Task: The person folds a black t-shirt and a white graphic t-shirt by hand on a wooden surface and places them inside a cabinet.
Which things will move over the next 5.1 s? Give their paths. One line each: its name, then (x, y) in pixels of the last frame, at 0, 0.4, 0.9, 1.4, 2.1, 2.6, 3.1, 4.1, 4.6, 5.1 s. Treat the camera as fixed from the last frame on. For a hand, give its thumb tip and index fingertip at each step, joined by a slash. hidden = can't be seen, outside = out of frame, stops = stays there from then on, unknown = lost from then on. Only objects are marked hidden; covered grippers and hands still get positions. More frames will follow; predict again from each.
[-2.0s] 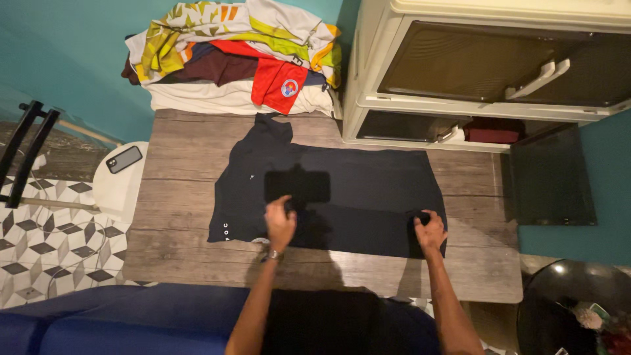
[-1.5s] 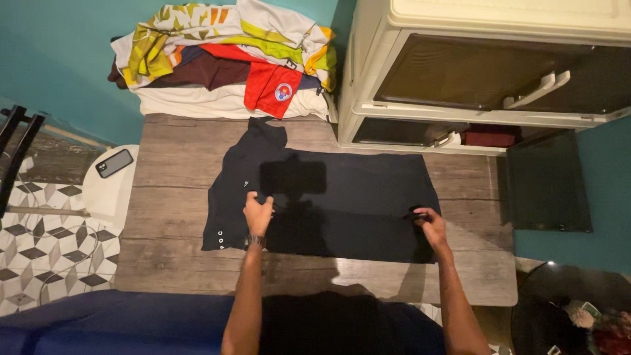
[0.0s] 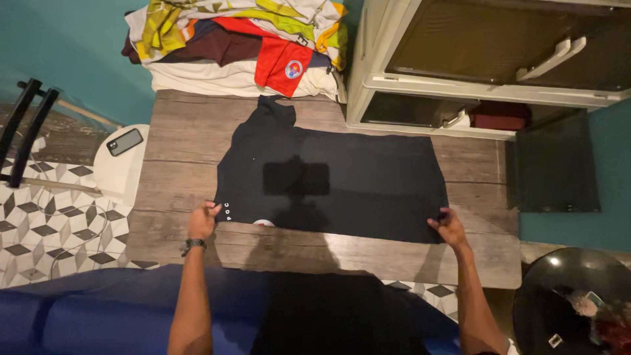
left hand: (221, 205)/(215, 205) (216, 215)/(216, 206) (283, 201)/(284, 188) (314, 193)/(312, 192) (307, 223)/(302, 204) (266, 226)/(246, 205) (245, 207)/(236, 197) (258, 159)/(260, 157) (245, 204)/(242, 197) (249, 202)/(241, 195)
right hand: (424, 217)/(439, 204) (430, 237)/(438, 211) (433, 207)/(436, 192) (422, 200)/(423, 196) (384, 220)/(396, 202) (400, 218)/(415, 203) (326, 196)/(329, 186) (297, 175)/(297, 171) (293, 205)/(302, 205) (293, 205)/(301, 203)

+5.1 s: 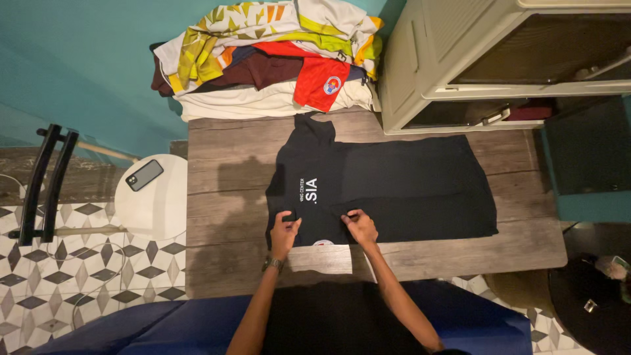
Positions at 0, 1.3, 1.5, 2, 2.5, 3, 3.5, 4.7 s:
black t-shirt: (378, 191) (381, 190) (383, 192) (377, 190) (387, 205) (382, 210) (381, 206) (382, 205)
left hand: (300, 221)/(289, 214) (309, 232)/(306, 215) (317, 231)/(312, 211) (328, 228)/(313, 209) (333, 244)/(320, 226) (314, 190)/(301, 176) (293, 164)/(285, 152) (292, 143)/(286, 146)
right hand: (343, 218)/(349, 215) (341, 227)/(346, 210) (335, 227)/(341, 205) (417, 216)/(429, 196) (454, 235)/(466, 219) (443, 187)/(452, 170) (448, 165)/(451, 149) (447, 156)/(446, 152)

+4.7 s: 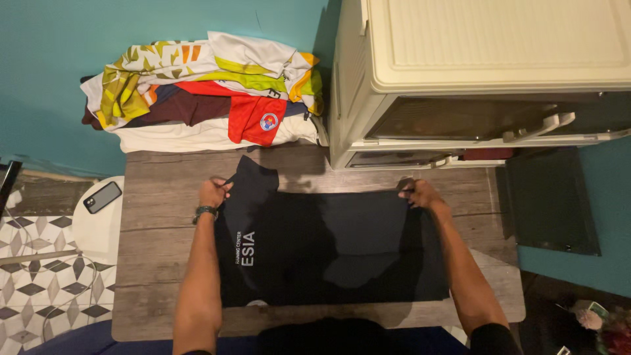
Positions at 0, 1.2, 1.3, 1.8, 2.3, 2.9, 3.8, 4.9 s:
black t-shirt: (327, 247) (326, 266) (325, 265) (326, 266) (327, 262) (327, 261) (325, 264) (293, 261)
left hand: (234, 181)/(230, 183) (211, 265)/(211, 260) (211, 268)/(212, 262) (212, 273)/(214, 268) (223, 261)/(218, 257) (233, 251)/(226, 248) (232, 272)/(224, 258) (335, 274)/(331, 254)
right hand: (399, 195)/(400, 190) (426, 262)/(425, 256) (426, 264)/(424, 258) (418, 271)/(417, 265) (313, 252)/(312, 241) (276, 248)/(283, 231) (288, 267)/(288, 248) (369, 253)/(381, 235)

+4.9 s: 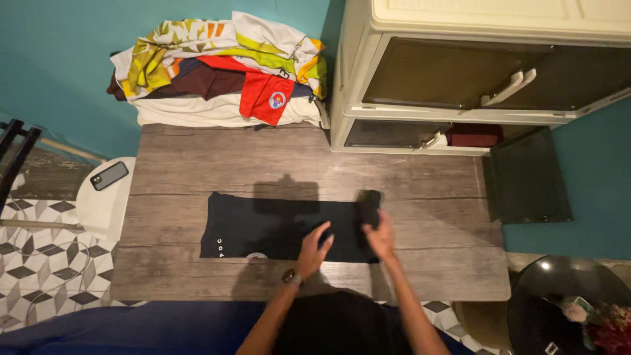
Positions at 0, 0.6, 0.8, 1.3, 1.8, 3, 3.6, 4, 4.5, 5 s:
black t-shirt: (293, 229) (280, 230) (281, 230) (283, 229) (285, 233) (252, 227) (249, 228) (251, 226) (278, 187) (306, 231)
left hand: (332, 239)/(328, 223) (298, 237)/(299, 223) (293, 243)/(296, 221) (296, 238)/(290, 214) (299, 239)/(288, 218) (224, 221)/(222, 210) (216, 217)/(210, 208) (224, 226)/(212, 214) (251, 198)/(284, 206) (289, 237)/(287, 227)
right hand: (364, 225)/(376, 209) (357, 231)/(362, 219) (355, 234)/(362, 222) (357, 229)/(360, 232) (350, 232)/(357, 239) (281, 224)/(295, 213) (270, 228)/(277, 224) (271, 225)/(279, 218) (293, 208)/(292, 187) (310, 279)/(303, 258)

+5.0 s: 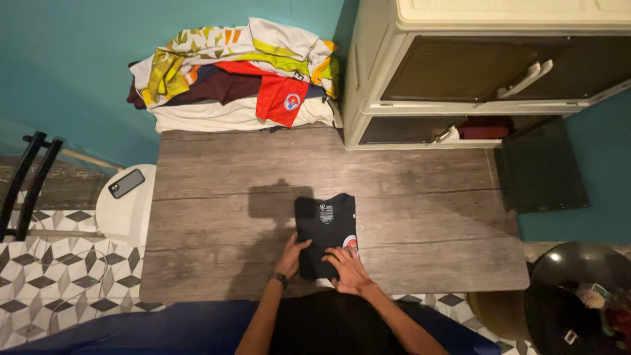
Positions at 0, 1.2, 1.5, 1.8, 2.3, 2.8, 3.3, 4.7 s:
black t-shirt: (326, 234) (462, 227) (486, 213) (507, 170) (477, 122) (479, 128) (495, 124) hidden
left hand: (310, 240)/(307, 230) (418, 228)/(420, 218) (442, 213)/(439, 197) (465, 168)/(453, 154) (455, 103)/(447, 99) (461, 114)/(447, 105) (472, 135)/(466, 125) (258, 80)/(253, 67)
right hand: (334, 281)/(326, 260) (452, 225)/(438, 226) (479, 207)/(471, 205) (495, 172)/(507, 154) (481, 98)/(486, 93) (478, 105)/(481, 99) (473, 129)/(486, 120) (290, 83)/(297, 63)

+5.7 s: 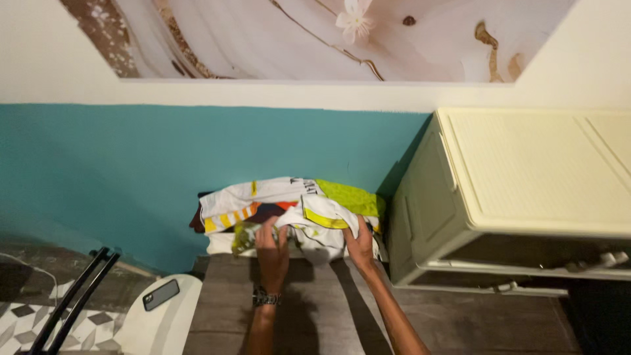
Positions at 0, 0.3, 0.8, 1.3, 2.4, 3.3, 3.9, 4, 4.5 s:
white t-shirt with yellow-green graphic: (308, 227) (345, 303) outside (440, 354) (394, 351) outside outside outside outside
left hand: (284, 226)/(277, 217) (332, 300)/(326, 294) outside/(426, 351) (425, 354)/(427, 337) (350, 332)/(351, 322) outside/(370, 348) (279, 354)/(282, 340) outside/(275, 344) outside/(276, 352)
right hand: (344, 228)/(346, 218) (373, 287)/(370, 276) outside (497, 354)/(492, 329) (435, 344)/(438, 328) (384, 331)/(370, 327) outside outside outside

